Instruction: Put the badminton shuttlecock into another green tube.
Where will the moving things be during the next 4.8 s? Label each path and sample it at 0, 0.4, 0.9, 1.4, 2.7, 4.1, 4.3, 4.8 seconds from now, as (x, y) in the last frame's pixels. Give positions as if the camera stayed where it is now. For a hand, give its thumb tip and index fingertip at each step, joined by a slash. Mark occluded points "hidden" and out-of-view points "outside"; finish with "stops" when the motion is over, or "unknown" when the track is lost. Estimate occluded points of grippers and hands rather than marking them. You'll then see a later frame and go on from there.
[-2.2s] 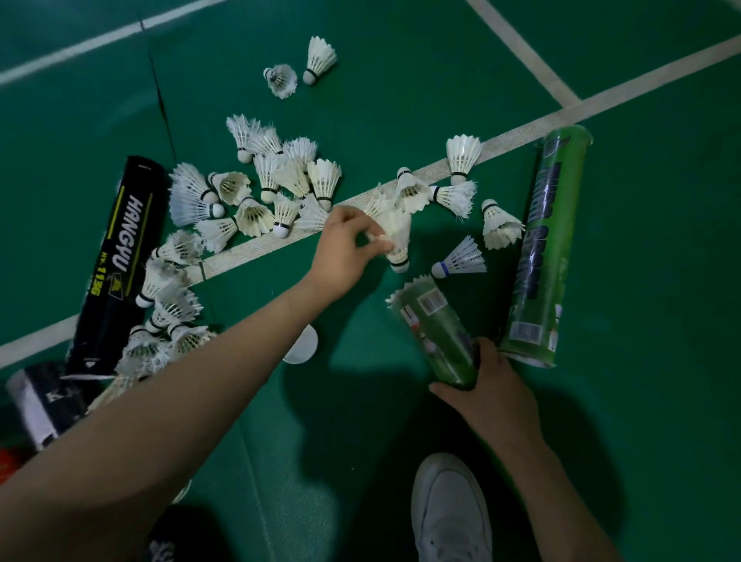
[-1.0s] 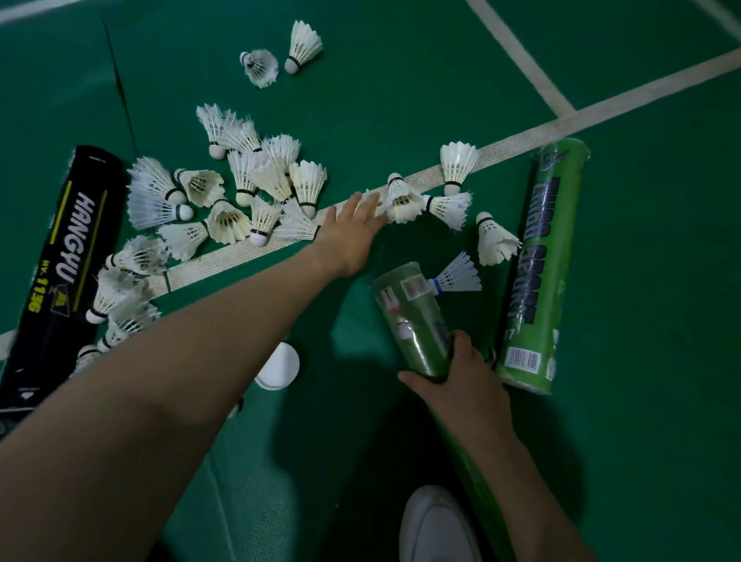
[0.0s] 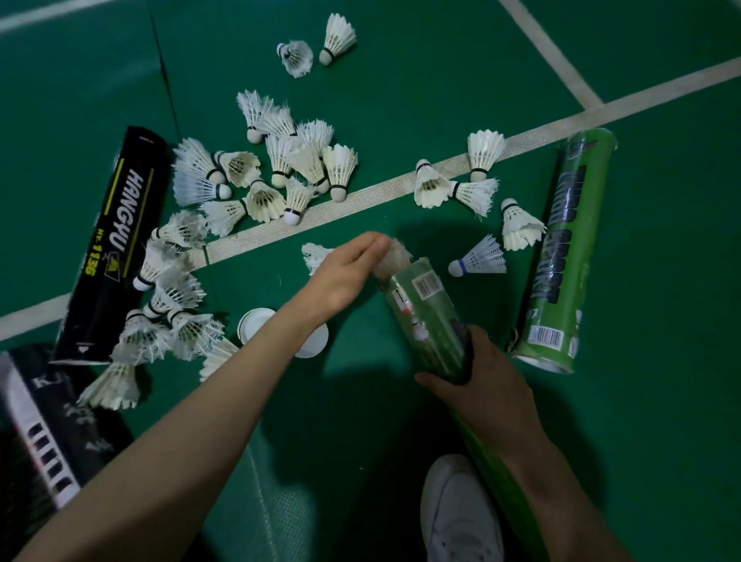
green shuttlecock tube: (461, 394) (454, 391) (450, 386) (439, 389) (438, 390) (469, 364) (459, 375) (447, 394)
white feather shuttlecock: (318, 258) (318, 258) (353, 277) (344, 286) (367, 266) hidden hidden hidden
white feather shuttlecock: (430, 184) (430, 184) (430, 184) (430, 184) (430, 184) (389, 194) (377, 219) (361, 263)
left hand: (392, 242)/(400, 258) (396, 255)/(410, 260) (361, 284)/(345, 273) (358, 280)/(361, 239) (372, 228)/(404, 247) (397, 192)/(373, 200) (377, 193)/(350, 220) (352, 232)/(374, 219)
right hand: (414, 375)/(456, 328) (405, 370)/(448, 326) (403, 365)/(450, 317) (394, 384)/(433, 325) (399, 381)/(429, 328) (430, 337)/(467, 310) (417, 353)/(454, 315) (401, 387)/(432, 339)

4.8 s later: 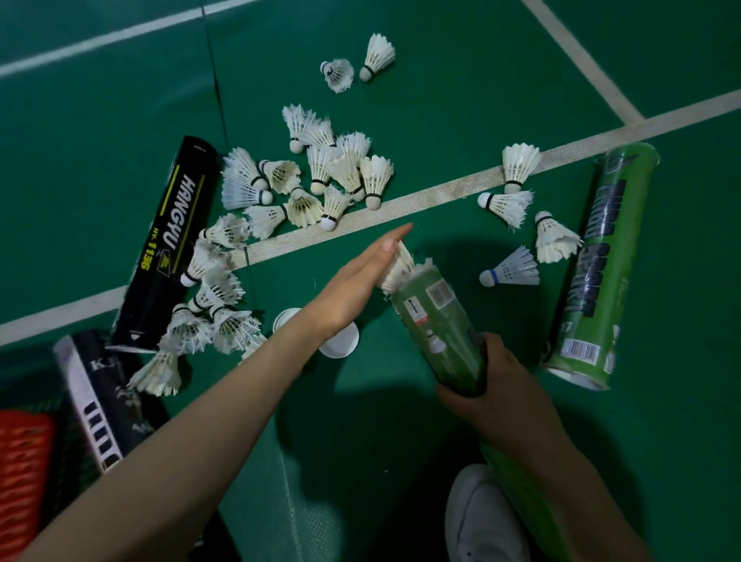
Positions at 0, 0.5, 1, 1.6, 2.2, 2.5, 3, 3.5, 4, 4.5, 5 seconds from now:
green shuttlecock tube: (477, 400) (467, 380) (466, 363) (472, 369) (462, 417) (465, 410) (482, 430) (476, 435) (468, 430) (471, 432) (476, 433)
white feather shuttlecock: (375, 180) (375, 180) (381, 169) (383, 241) hidden hidden hidden hidden hidden hidden hidden
white feather shuttlecock: (269, 357) (269, 357) (269, 357) (269, 357) (269, 357) (269, 357) (264, 371) (324, 350) (327, 337) (331, 336) (334, 347)
left hand: (392, 237)/(412, 225) (396, 218)/(402, 220) (369, 192)/(381, 149) (382, 217)/(376, 227) (354, 317)/(374, 321) (327, 313)/(353, 314) (275, 365)/(240, 343) (318, 337)/(313, 354) (331, 334)/(340, 312) (334, 336)/(335, 346) (332, 343)/(333, 363)
right hand: (432, 390)/(463, 345) (423, 352)/(461, 319) (421, 342)/(459, 309) (427, 350)/(465, 312) (396, 412)/(425, 349) (388, 408)/(412, 346) (407, 423)/(428, 360) (409, 440)/(424, 368) (395, 425)/(415, 359) (398, 423)/(417, 356) (405, 429)/(423, 362)

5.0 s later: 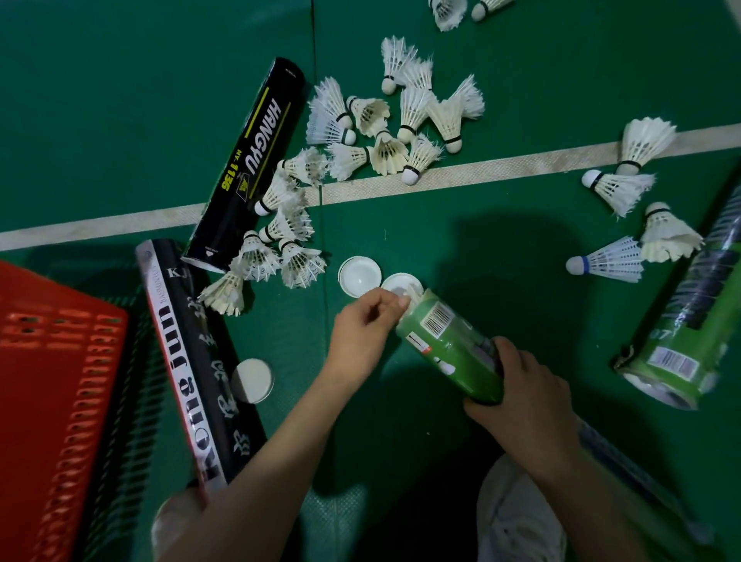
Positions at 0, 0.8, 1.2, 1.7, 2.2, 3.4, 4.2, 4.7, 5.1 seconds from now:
green shuttlecock tube: (538, 419) (540, 415) (553, 418) (553, 427) (555, 428) (643, 427) (500, 227) (528, 228) (511, 227)
white tube lid: (402, 291) (402, 291) (399, 292) (435, 293) (437, 293) hidden (443, 340) (475, 348) hidden
white feather shuttlecock: (410, 301) (330, 327) stops
white feather shuttlecock: (668, 233) (668, 233) (668, 233) (668, 233) (668, 233) (668, 233) (668, 233) (668, 233) (651, 215)
left hand: (405, 297)/(403, 317) (373, 317)/(379, 278) (409, 304)/(395, 258) (446, 306)/(450, 274) (450, 281)/(460, 252) (449, 284)/(445, 302) (476, 324)/(451, 312) (532, 308)/(481, 254) (537, 247)/(521, 175)
right hand: (461, 399)/(491, 337) (467, 395)/(499, 333) (481, 404)/(515, 343) (475, 407)/(512, 343) (475, 403)/(510, 336) (492, 386)/(513, 302) (485, 269)/(450, 234) (598, 230)/(606, 185) (609, 213)/(655, 170)

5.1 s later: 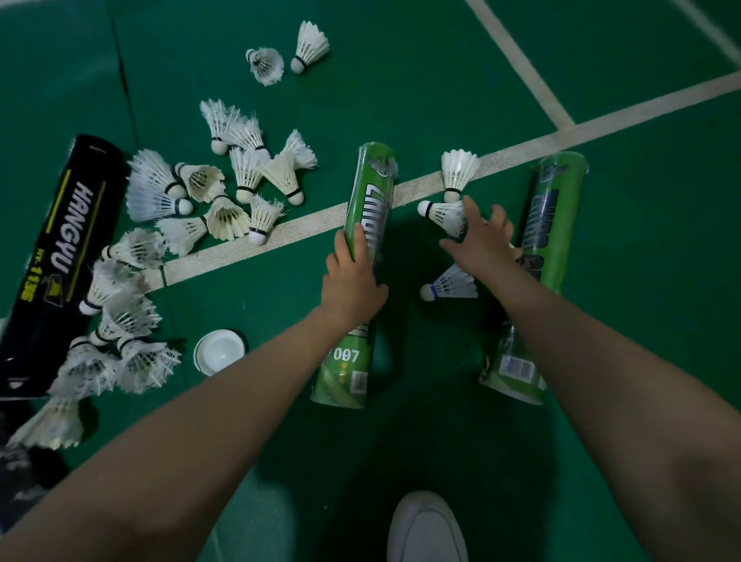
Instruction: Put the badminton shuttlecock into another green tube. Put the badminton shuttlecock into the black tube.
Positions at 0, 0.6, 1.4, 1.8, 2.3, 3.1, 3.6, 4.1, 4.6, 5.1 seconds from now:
green shuttlecock tube: (360, 272) (358, 272) (357, 272) (358, 269) (377, 268) (378, 268) (457, 244) (473, 254) stops
white tube lid: hidden hidden hidden hidden hidden hidden (439, 370) (460, 375) stops
white feather shuttlecock: (457, 173) (457, 173) (416, 188) (433, 213) (317, 227) (230, 306) stops
white feather shuttlecock: (443, 216) (423, 197) hidden hidden (305, 252) (262, 371) stops
white feather shuttlecock: (476, 234) (454, 212) (419, 233) (410, 241) (282, 278) (325, 271) stops
blue-banded plastic shuttlecock: (450, 285) (450, 285) (450, 285) (450, 285) (450, 285) (446, 299) (395, 246) (277, 322) (274, 345) (226, 342)
left hand: (388, 286)/(355, 222) (382, 274)/(350, 216) (380, 275)/(346, 217) (379, 311)/(328, 254) (390, 358)/(364, 325) (400, 378)/(351, 310) (429, 351)/(419, 314) (223, 364)/(231, 354) (162, 414)/(166, 394) (24, 384)/outside
right hand: (442, 240)/(468, 196) (417, 216)/(443, 126) (418, 229)/(422, 195) (422, 244)/(426, 225) (306, 268)/(304, 256) (463, 306)/(452, 292) (402, 254)/(393, 249) (296, 316)/(282, 310) (285, 337)/(272, 331) (227, 365)/(221, 347)

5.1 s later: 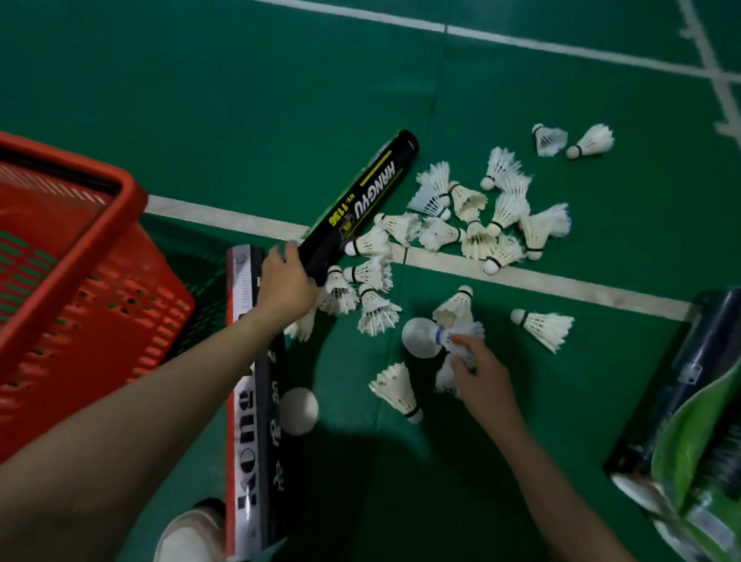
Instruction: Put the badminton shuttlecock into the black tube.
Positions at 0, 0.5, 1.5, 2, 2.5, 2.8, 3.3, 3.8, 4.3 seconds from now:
black Hangyu tube: (345, 216) (367, 206) (463, 301) (488, 419) (492, 443) (510, 460) (551, 508) (553, 506) (559, 507)
white feather shuttlecock: (396, 390) (396, 390) (396, 390) (396, 390) (396, 390) (396, 390) (411, 365) (451, 353) hidden
blue-banded plastic shuttlecock: (461, 337) (468, 345) hidden hidden (480, 343) stops
frayed white shuttlecock: (337, 292) (384, 298) stops
frayed white shuttlecock: (377, 311) (414, 303) stops
frayed white shuttlecock: (370, 273) (396, 275) hidden hidden (400, 275) stops
frayed white shuttlecock: (369, 243) (394, 240) (387, 249) stops
left hand: (310, 279)/(293, 249) (370, 249)/(352, 259) (432, 278)/(406, 263) (485, 332)/(458, 320) (450, 344)/(430, 338) (439, 339)/(420, 327) (404, 370)/(404, 347) (435, 348)/(443, 337) (472, 372)/(479, 383)
right hand: (453, 355)/(448, 337) (469, 364)/(463, 347) (456, 349)/(481, 304) (447, 387)/(475, 329) (445, 422)/(478, 361) (459, 430)/(486, 363) (476, 462)/(497, 398) (485, 462)/(506, 401) (493, 470)/(515, 405)

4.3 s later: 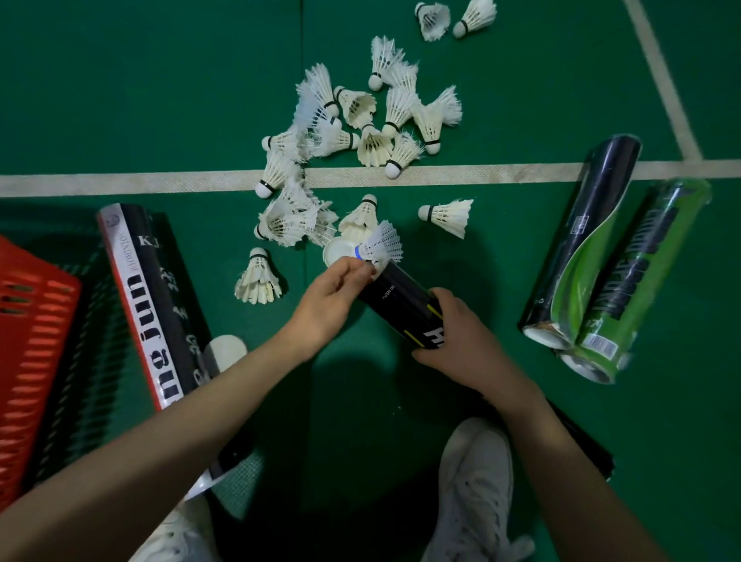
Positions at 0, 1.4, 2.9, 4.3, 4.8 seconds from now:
black Hangyu tube: (480, 369) (488, 379) (472, 366) (446, 342) (449, 345)
blue-banded plastic shuttlecock: (377, 246) (358, 270) hidden hidden hidden
left hand: (369, 270)/(377, 278) (368, 277)/(367, 249) (359, 241)/(377, 239) (305, 211)/(311, 206) (268, 219)/(257, 224)
right hand: (412, 353)/(425, 293) (414, 357)/(428, 295) (392, 346)/(404, 281) (368, 324)/(382, 257) (369, 326)/(384, 261)

